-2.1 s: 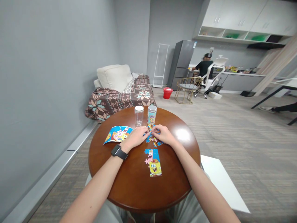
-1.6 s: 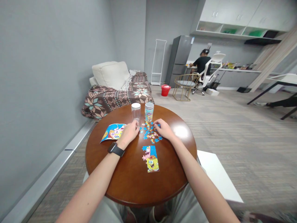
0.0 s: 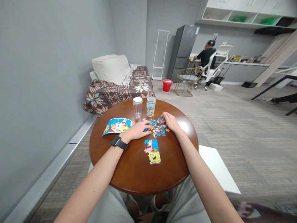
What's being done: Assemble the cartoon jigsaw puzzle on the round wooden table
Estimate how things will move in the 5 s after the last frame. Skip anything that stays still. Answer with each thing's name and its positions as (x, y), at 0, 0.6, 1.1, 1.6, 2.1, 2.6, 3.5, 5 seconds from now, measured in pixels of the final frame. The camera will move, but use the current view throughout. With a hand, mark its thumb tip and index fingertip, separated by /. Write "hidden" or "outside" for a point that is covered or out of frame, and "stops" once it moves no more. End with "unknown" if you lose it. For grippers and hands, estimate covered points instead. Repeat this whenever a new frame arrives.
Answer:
left hand: (151, 133)/(154, 129) (151, 133)/(155, 130) (152, 134)/(155, 134) (150, 133)/(153, 131) (151, 134)/(155, 133) (151, 133)/(154, 131) (152, 131)/(153, 130) (151, 127)/(148, 123)
right hand: (164, 113)/(162, 118) (167, 111)/(168, 122) (165, 111)/(164, 121) (165, 120)/(160, 117) (166, 121)/(160, 119) (160, 120)/(159, 118) stops

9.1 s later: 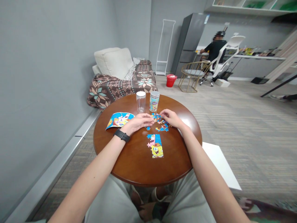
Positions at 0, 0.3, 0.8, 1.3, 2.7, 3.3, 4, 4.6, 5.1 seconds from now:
right hand: (162, 115)/(159, 116) (162, 115)/(159, 116) (162, 116)/(159, 116) (162, 116)/(159, 116) (162, 116)/(159, 116) (162, 116)/(159, 116) (161, 116)/(159, 116) (168, 112)/(165, 113) (170, 116)/(165, 114)

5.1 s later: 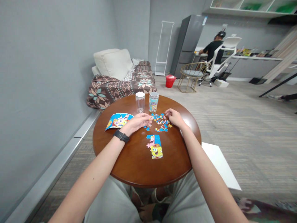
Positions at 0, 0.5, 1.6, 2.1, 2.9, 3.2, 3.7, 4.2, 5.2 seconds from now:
right hand: (170, 117)/(165, 115) (162, 120)/(160, 118) (161, 117)/(161, 114) (160, 119)/(159, 116) (160, 119)/(160, 115) (160, 120)/(160, 116) (161, 122)/(159, 117) stops

